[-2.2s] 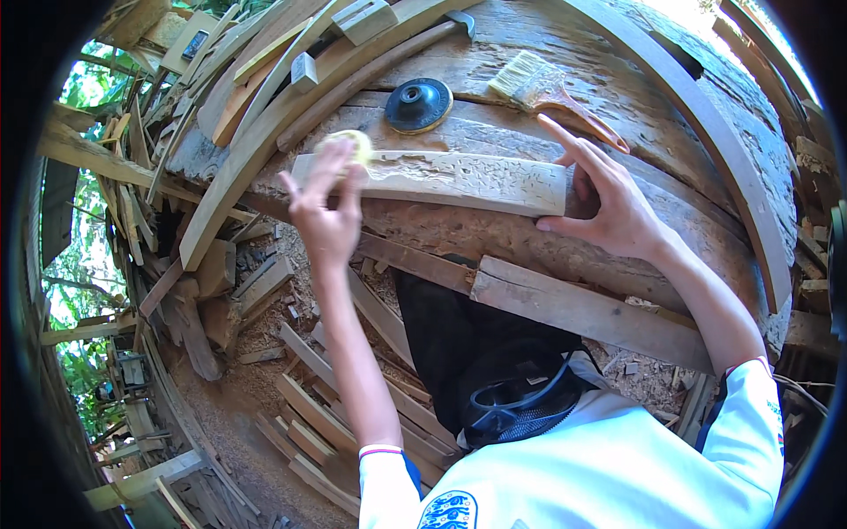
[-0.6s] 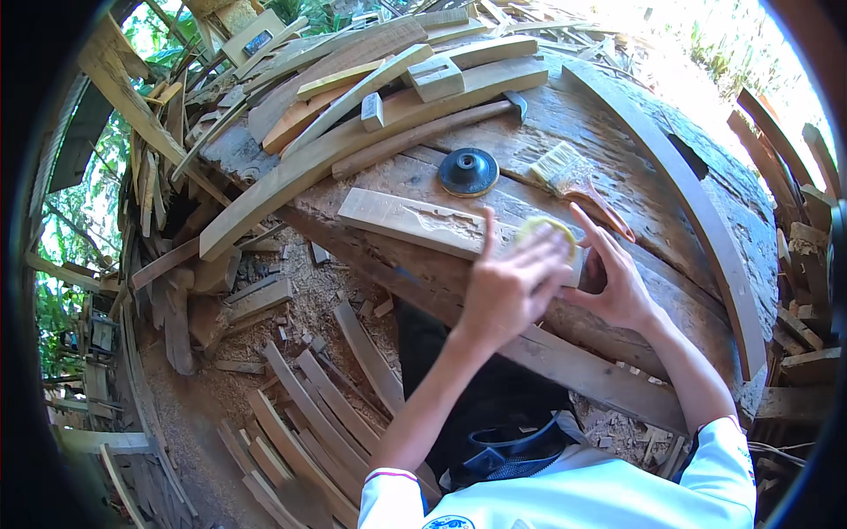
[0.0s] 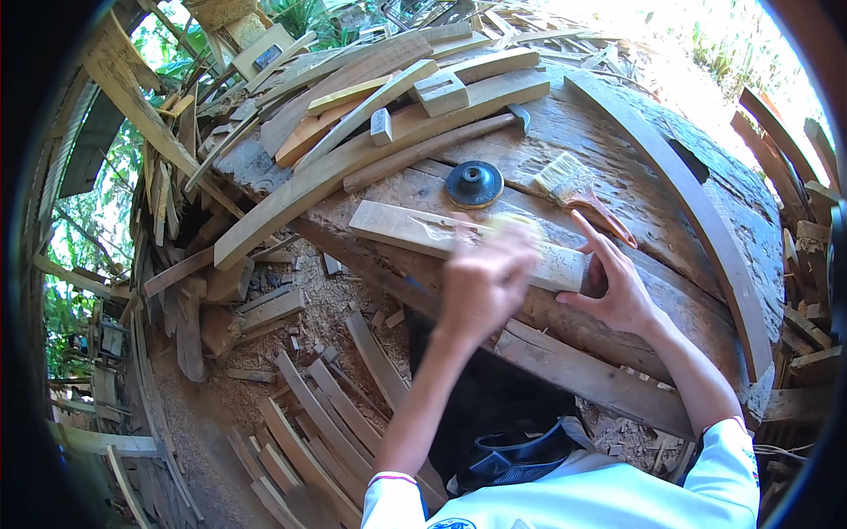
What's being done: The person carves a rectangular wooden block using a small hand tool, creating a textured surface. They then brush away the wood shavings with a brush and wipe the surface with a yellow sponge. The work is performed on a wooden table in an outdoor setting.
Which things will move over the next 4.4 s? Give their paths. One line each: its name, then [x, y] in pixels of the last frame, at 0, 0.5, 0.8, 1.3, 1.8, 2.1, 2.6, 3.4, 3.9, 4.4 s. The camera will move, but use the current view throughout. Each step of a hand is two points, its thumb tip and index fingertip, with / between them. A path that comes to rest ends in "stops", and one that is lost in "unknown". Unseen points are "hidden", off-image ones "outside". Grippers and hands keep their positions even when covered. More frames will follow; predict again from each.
round yellow sponge pad: [516, 234] [359, 214] [556, 254] [355, 219] [511, 238] [399, 218] [412, 214] [566, 253] [550, 249] [533, 264]
rectangular textured wooden block: [457, 241] [469, 247] [460, 240] [470, 248] [463, 238] [472, 247] [474, 244] [476, 240] [584, 238] [573, 228]
left hand: [534, 257]/[536, 253] [375, 217]/[372, 210] [576, 282]/[577, 266] [368, 225]/[362, 213] [529, 265]/[527, 253] [417, 223]/[416, 214] [425, 227]/[425, 217] [433, 255]/[406, 195] [526, 281]/[484, 250] [527, 273]/[482, 246]
right hand: [562, 303]/[577, 211] [560, 303]/[574, 212] [564, 302]/[577, 215] [561, 302]/[575, 212] [568, 302]/[581, 212] [563, 301]/[577, 212] [565, 298]/[576, 212] [570, 290]/[556, 238] [541, 289]/[542, 232] [540, 294]/[520, 252]

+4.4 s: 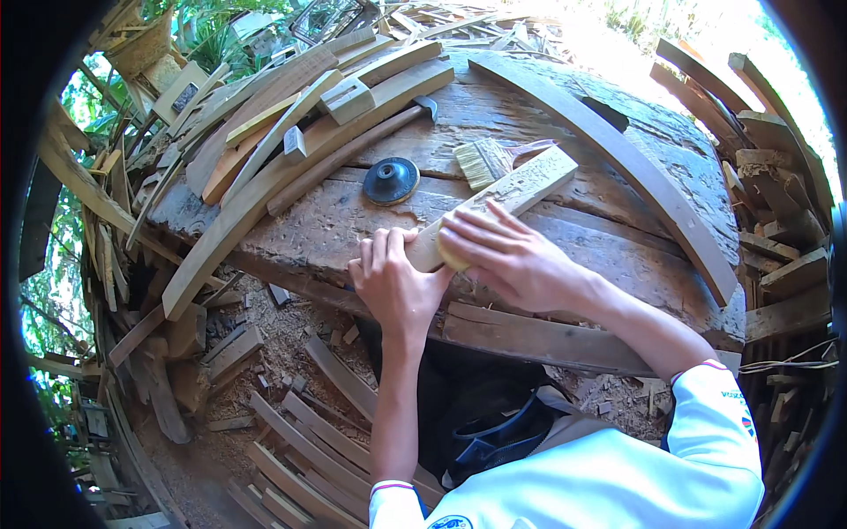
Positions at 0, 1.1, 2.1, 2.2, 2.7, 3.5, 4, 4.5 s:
round yellow sponge pad: [462, 245] [406, 264] [419, 229] [394, 279] [460, 197] [483, 192] [471, 203] [484, 189]
rectangular textured wooden block: [495, 201] [479, 209] [479, 207] [475, 215] [451, 234] [465, 225] [461, 228] [465, 223]
left hand: [460, 255]/[409, 240] [434, 274]/[393, 247] [433, 271]/[382, 239] [426, 271]/[386, 237] [437, 270]/[380, 250] [436, 271]/[382, 248] [438, 270]/[378, 245] [435, 271]/[380, 257]
right hand: [476, 272]/[445, 235] [440, 287]/[397, 257] [443, 260]/[407, 225] [427, 311]/[380, 286] [455, 243]/[443, 199] [512, 214]/[477, 193] [493, 228]/[465, 207] [509, 207]/[479, 193]

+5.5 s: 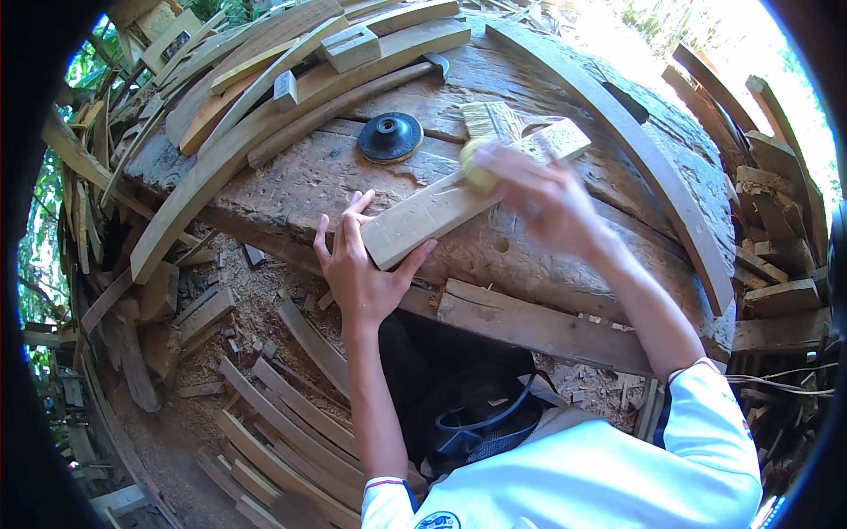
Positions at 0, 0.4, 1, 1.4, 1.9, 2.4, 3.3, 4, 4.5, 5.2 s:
round yellow sponge pad: [483, 163] [445, 204] [460, 193] [454, 177] [569, 137] [507, 151] [477, 173] [503, 145] [443, 191] [512, 163]
rectangular textured wooden block: [468, 196] [488, 181] [491, 177] [491, 182] [481, 187] [478, 189] [456, 204] [475, 191] [487, 177] [467, 190]
left hand: [433, 243]/[371, 215] [434, 242]/[375, 215] [431, 242]/[372, 215] [433, 242]/[378, 209] [433, 238]/[378, 213] [430, 240]/[374, 204] [432, 243]/[376, 222] [431, 245]/[373, 225] [432, 242]/[374, 215] [445, 234]/[376, 196]
right hand: [515, 190]/[481, 166] [473, 232]/[436, 206] [477, 234]/[453, 187] [448, 248]/[438, 182] [548, 162]/[570, 120] [529, 180]/[503, 151] [502, 203]/[467, 180] [503, 177]/[491, 144] [460, 254]/[443, 189] [525, 205]/[509, 158]

